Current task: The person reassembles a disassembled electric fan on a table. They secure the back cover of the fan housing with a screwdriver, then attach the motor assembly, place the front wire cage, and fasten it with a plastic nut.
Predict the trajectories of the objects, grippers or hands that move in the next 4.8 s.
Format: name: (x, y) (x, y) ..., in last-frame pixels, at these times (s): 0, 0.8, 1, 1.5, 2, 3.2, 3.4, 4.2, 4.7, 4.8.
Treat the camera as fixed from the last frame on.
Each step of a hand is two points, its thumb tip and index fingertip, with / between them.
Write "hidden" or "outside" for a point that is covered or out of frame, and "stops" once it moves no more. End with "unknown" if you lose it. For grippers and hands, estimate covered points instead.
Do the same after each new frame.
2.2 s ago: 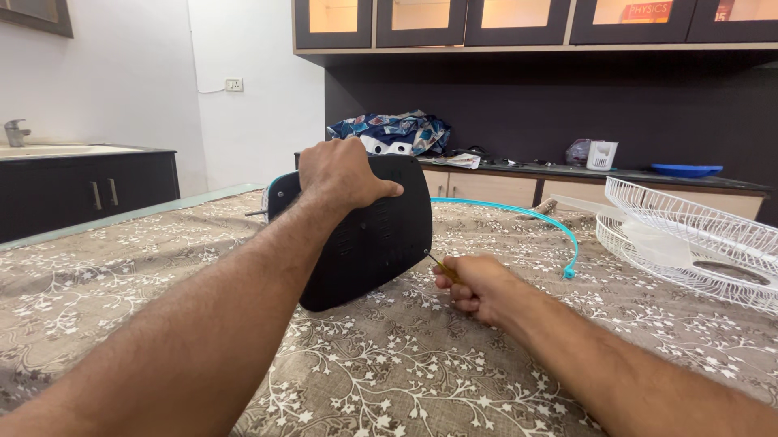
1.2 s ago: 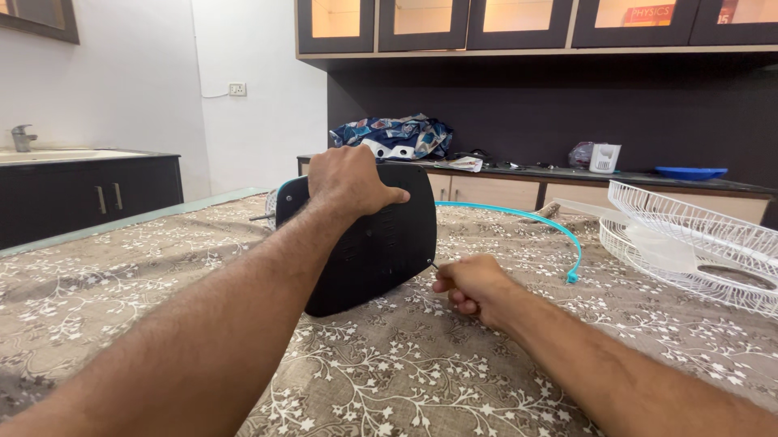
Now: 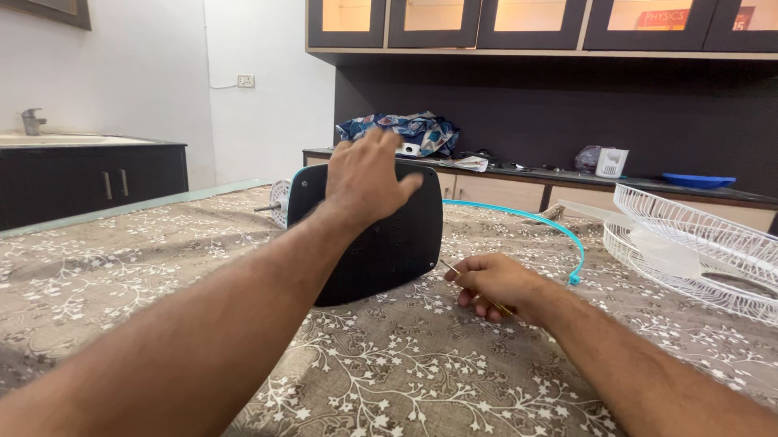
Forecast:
teal fan body with black base and white motor: (377, 238) (404, 222) (405, 220) (404, 218) (405, 220) (387, 217) (387, 218) (387, 220) (379, 212) (382, 216)
yellow screwdriver: (474, 288) (485, 291) (487, 287) (496, 254) (501, 242) (467, 272) (467, 273) (466, 273) (466, 265) (467, 264)
left hand: (420, 178)/(388, 145) (391, 201)/(359, 197) (399, 223)/(365, 208) (399, 263)/(381, 262) (398, 270)/(371, 239) (363, 228)/(354, 224) (361, 232)/(351, 231) (365, 216)/(340, 212) (351, 209)/(331, 210) (353, 211)/(332, 214)
right hand: (463, 281)/(451, 282) (469, 278)/(458, 280) (472, 274)/(461, 277) (487, 260)/(482, 258) (501, 254)/(498, 247) (476, 281)/(480, 272) (477, 280)/(481, 272) (475, 280)/(478, 274) (474, 272)/(477, 267) (476, 272)/(478, 267)

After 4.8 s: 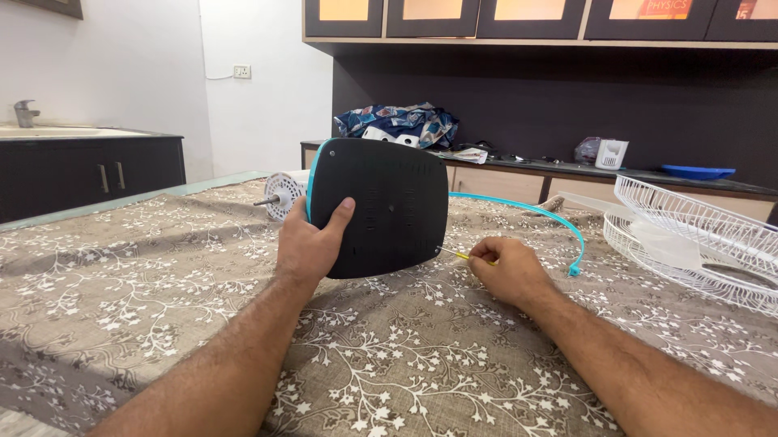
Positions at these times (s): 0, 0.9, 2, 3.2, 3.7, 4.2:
left hand: (349, 203)/(328, 205) (347, 200)/(328, 203) (346, 198)/(327, 202) (355, 200)/(343, 198) (354, 202)/(346, 201) (358, 204)/(348, 205)
right hand: (472, 265)/(475, 260) (473, 263)/(476, 260) (471, 256)/(474, 250) (468, 253)/(470, 256) (473, 245)/(467, 264) (462, 256)/(475, 255)

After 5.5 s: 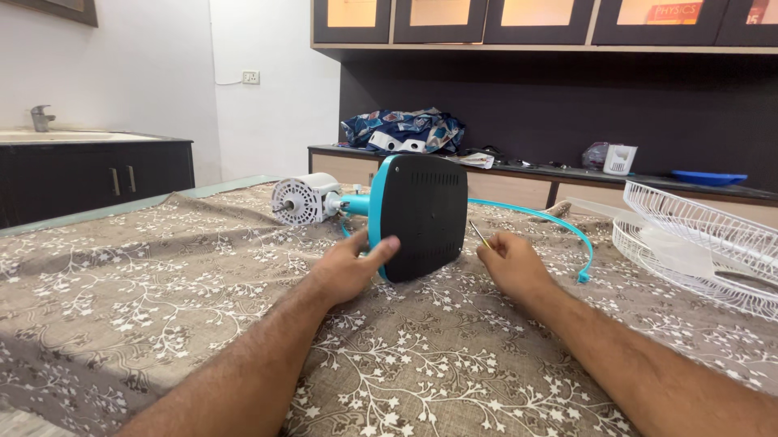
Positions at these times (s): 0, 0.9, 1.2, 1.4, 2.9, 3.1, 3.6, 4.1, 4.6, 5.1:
teal fan body with black base and white motor: (406, 215) (411, 207) (415, 201) (413, 197) (402, 201) (407, 203) (426, 176) (464, 170) (487, 185) (479, 202)
yellow screwdriver: (485, 242) (459, 241) (436, 225) (428, 227) (419, 242) (423, 239) (472, 214) hidden hidden hidden
left hand: (399, 250)/(380, 233) (391, 185)/(405, 218) (371, 183)/(373, 212) (362, 190)/(362, 212) (367, 177)/(372, 191) (368, 177)/(370, 189) (386, 156)/(385, 165) (418, 157)/(415, 168) (446, 190)/(429, 192) (438, 216)/(433, 220)
right hand: (482, 250)/(483, 258) (424, 252)/(457, 232) (393, 245)/(457, 193) (385, 252)/(455, 190) (388, 256)/(443, 215) (387, 260)/(449, 214) (427, 252)/(476, 198) (491, 236)/(532, 204) (541, 229)/(563, 208) (542, 214)/(561, 220)

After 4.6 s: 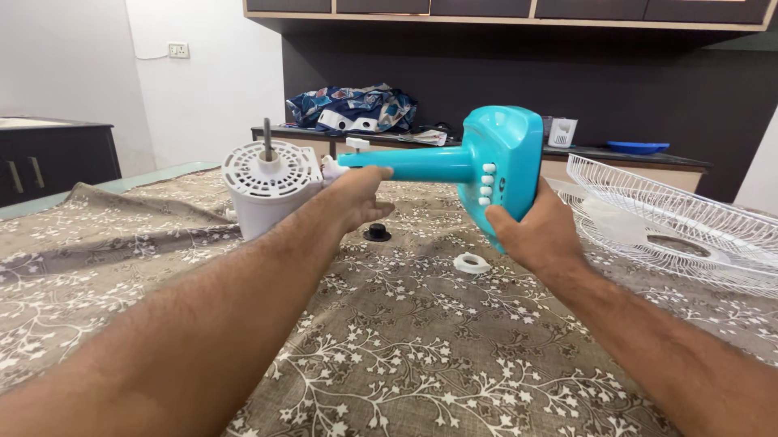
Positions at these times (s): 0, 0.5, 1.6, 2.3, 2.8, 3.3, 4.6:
teal fan body with black base and white motor: (432, 164) (424, 183) (424, 187) (445, 216) (452, 218) (469, 215) (480, 209)
left hand: (389, 171)/(371, 174) (380, 201)/(376, 205) (310, 206)/(247, 170) (329, 215)/(273, 173) (332, 219)/(274, 176) (351, 223)/(290, 181) (354, 241)/(286, 177)
right hand: (491, 210)/(512, 186) (490, 193)/(510, 199) (477, 199)/(517, 168) (521, 110)/(549, 119) (505, 215)/(536, 226) (533, 207)/(565, 201) (449, 245)/(440, 242)

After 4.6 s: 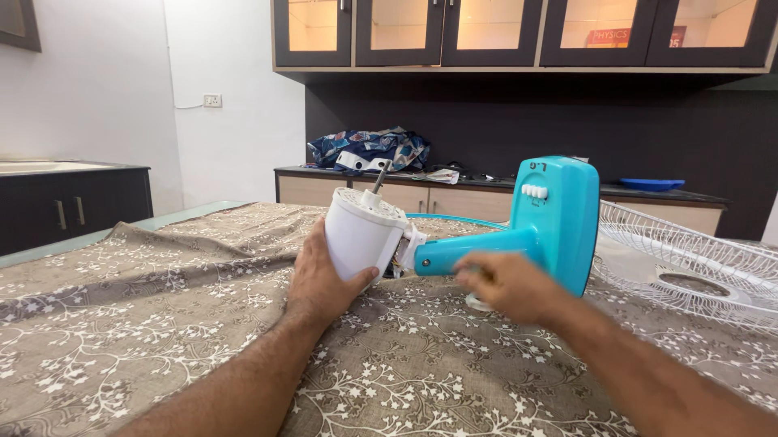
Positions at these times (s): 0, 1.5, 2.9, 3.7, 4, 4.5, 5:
left hand: (375, 274)/(316, 215) (376, 274)/(316, 218) (406, 234)/(337, 200) (386, 234)/(328, 216) (388, 219)/(331, 211) (384, 238)/(324, 224) (390, 251)/(324, 215)
right hand: (463, 278)/(455, 276) (638, 233)/(662, 267) (648, 234)/(658, 246) (480, 231)/(463, 260) (483, 224)/(464, 249) (484, 226)/(464, 251) (472, 240)/(458, 266)

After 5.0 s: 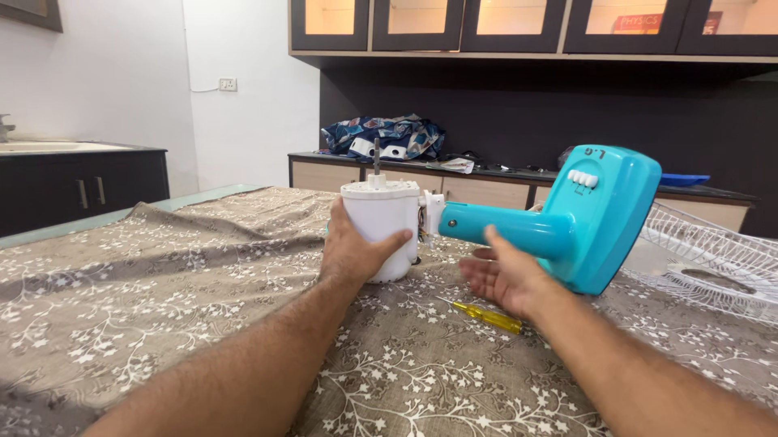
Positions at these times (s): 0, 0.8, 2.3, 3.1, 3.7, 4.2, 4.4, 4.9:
teal fan body with black base and white motor: (511, 227) (507, 232) (509, 232) (510, 231) (498, 236) (589, 195) (590, 195) (520, 241)
white wire fan cage: (717, 243) (717, 243) (662, 105) (405, 23) (364, 125) (366, 169) (364, 178) (365, 177)
left hand: (407, 237)/(340, 200) (404, 257)/(338, 213) (403, 257)/(336, 213) (404, 255)/(334, 212) (404, 256)/(334, 210) (405, 256)/(333, 212) (405, 256)/(334, 219) (405, 256)/(336, 218)
right hand: (490, 228)/(474, 255) (567, 133)/(563, 142) (694, 134)/(718, 150) (476, 64)/(509, 72) (405, 174)/(440, 178) (407, 202)/(442, 204) (414, 212)/(451, 215) (427, 200)/(462, 206)

